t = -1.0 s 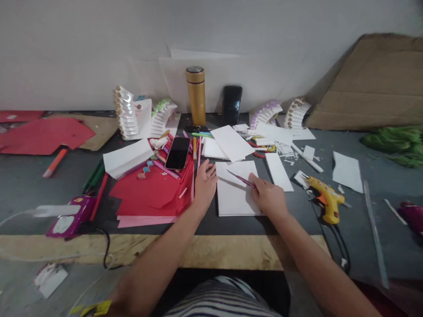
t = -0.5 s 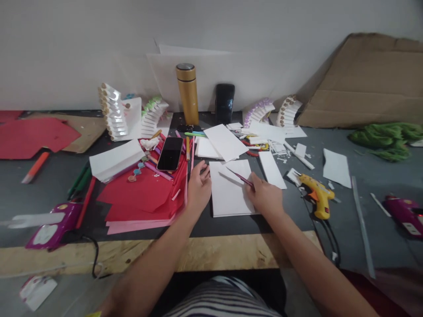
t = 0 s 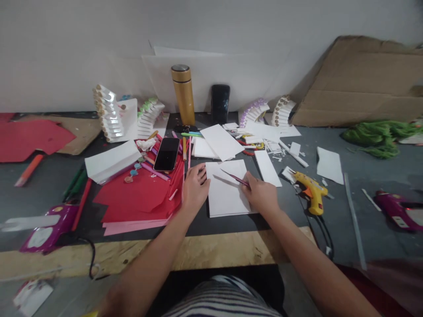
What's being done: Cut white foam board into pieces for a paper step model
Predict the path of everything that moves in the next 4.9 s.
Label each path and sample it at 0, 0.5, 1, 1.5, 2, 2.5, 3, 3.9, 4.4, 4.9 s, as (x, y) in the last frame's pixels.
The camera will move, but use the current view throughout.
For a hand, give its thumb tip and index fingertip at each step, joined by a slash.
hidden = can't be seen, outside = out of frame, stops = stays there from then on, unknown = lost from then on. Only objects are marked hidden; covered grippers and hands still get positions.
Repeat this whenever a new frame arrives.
pink craft knife: (237, 179) (236, 178) (237, 179) (237, 179) (243, 175) (252, 177) (242, 180) (269, 167) (268, 165) (275, 167)
white foam board sheet: (229, 188) (228, 188) (229, 187) (229, 188) (229, 190) (230, 189) (222, 209) (229, 165) (231, 162) (214, 161)
left hand: (208, 180)/(205, 166) (207, 179)/(211, 168) (209, 178)/(211, 170) (211, 176)/(212, 166) (211, 177)/(209, 164) (211, 177)/(210, 166) (211, 172)/(206, 162) (206, 168)/(208, 165) (203, 165)/(202, 157) (203, 165)/(202, 162)
right hand: (245, 184)/(247, 174) (244, 184)/(247, 174) (245, 184)/(248, 174) (245, 184)/(247, 174) (249, 182)/(246, 173) (250, 179)/(247, 176) (240, 183)/(241, 192) (256, 182)/(259, 179) (255, 174)/(261, 178) (267, 169)/(273, 170)

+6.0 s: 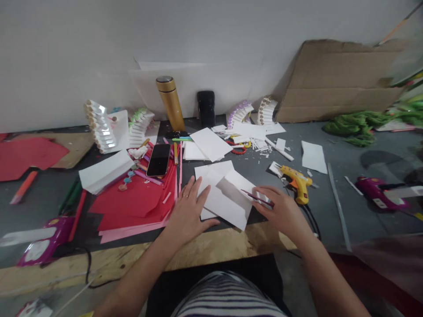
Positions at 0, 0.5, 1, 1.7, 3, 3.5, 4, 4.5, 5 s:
pink craft knife: (258, 199) (242, 204) (228, 210) (254, 176) (260, 174) (263, 175) (264, 181) (263, 179) (266, 177)
white foam board sheet: (226, 197) (222, 197) (226, 192) (228, 191) (216, 207) (202, 208) (218, 202) (220, 202) (225, 222)
narrow white foam board strip: (246, 187) (229, 191) (222, 199) (228, 195) (243, 161) stops
left hand: (217, 220)/(209, 188) (211, 206)/(196, 179) (201, 204)/(205, 193) (218, 200)/(222, 191) (200, 192)/(192, 176) (194, 183)/(190, 182) (201, 180)/(197, 184) (198, 183)/(193, 189) (201, 197)/(193, 207)
right hand: (256, 200)/(253, 193) (244, 205)/(239, 197) (233, 212)/(226, 203) (253, 184)/(251, 182) (252, 172)/(255, 170) (261, 176)/(261, 176) (262, 189)/(262, 199) (262, 185)/(258, 192) (265, 186)/(265, 193)

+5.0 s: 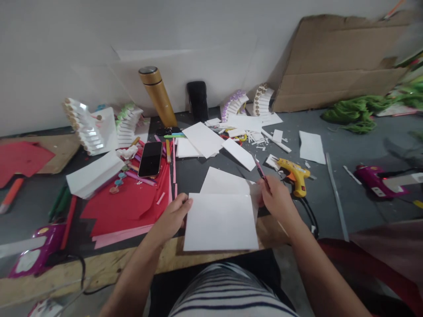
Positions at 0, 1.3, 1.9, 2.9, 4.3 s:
pink craft knife: (261, 172) (270, 179) (239, 187) hidden (245, 176)
white foam board sheet: (220, 221) (232, 193) (227, 192) (223, 185) (221, 183)
left hand: (194, 198)/(187, 208) (218, 182)/(211, 162) (224, 233)/(210, 180) (217, 220)/(209, 181) (205, 208)/(208, 188)
right hand: (260, 182)/(261, 188) (262, 187)/(264, 194) (239, 189)/(238, 192) unknown

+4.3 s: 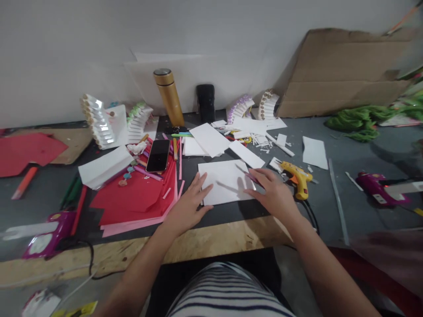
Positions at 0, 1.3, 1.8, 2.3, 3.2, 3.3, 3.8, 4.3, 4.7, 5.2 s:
pink craft knife: (250, 176) (234, 194) (235, 194) (235, 197) (235, 195) (235, 195) (235, 195) (235, 194) (235, 194) (251, 168)
left hand: (210, 205)/(213, 185) (202, 203)/(204, 195) (197, 202)/(203, 197) (195, 202)/(203, 198) (193, 204)/(203, 199) (188, 204)/(203, 198) (195, 201)/(208, 196) (223, 179)/(228, 174) (230, 180)/(231, 175) (234, 191)/(236, 175)
right hand: (247, 188)/(249, 173) (239, 197)/(235, 184) (238, 197)/(238, 186) (239, 199)/(238, 187) (241, 198)/(238, 189) (241, 198)/(238, 188) (240, 198)/(239, 188) (239, 198)/(238, 188) (242, 197)/(240, 188) (248, 176)/(247, 173)

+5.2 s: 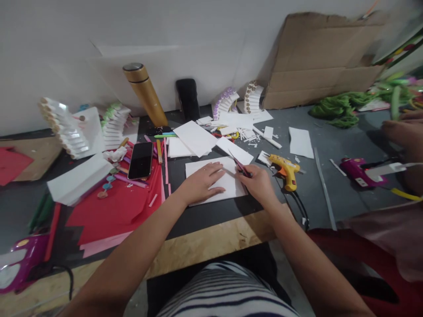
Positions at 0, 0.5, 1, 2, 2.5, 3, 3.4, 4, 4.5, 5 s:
pink craft knife: (240, 166) (232, 164) (236, 162) (230, 166) (230, 166) (228, 165) stops
left hand: (224, 191)/(225, 174) (223, 188)/(224, 173) (224, 180)/(224, 170) stops
right hand: (237, 174)/(236, 171) (233, 172)/(231, 171) (235, 168)/(234, 170) (235, 173)/(231, 158) (235, 171)/(231, 158) (230, 171)/(229, 158) (232, 169)/(231, 157) (232, 166)/(230, 161) stops

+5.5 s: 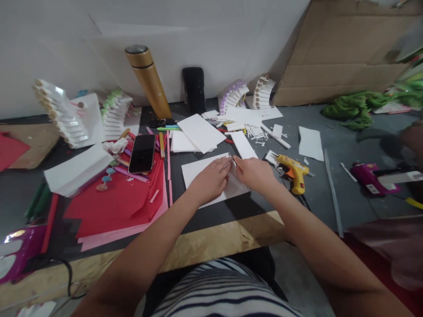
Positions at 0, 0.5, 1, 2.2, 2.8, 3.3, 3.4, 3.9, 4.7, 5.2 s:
pink craft knife: (234, 163) (235, 164) (236, 165) (241, 175) (245, 183) (249, 190) (250, 190) (251, 195) (255, 203) (243, 160)
left hand: (227, 177)/(231, 164) (226, 177)/(232, 164) (229, 177)/(232, 165) (234, 182)/(232, 165) stops
right hand: (239, 166)/(235, 159) (239, 166)/(236, 161) (241, 170)/(237, 163) (250, 187)/(244, 176) (256, 199)/(248, 184) (260, 208)/(252, 191) (261, 210)/(253, 192) (263, 215)/(255, 196) (267, 224)/(258, 203) (250, 172)/(245, 161)

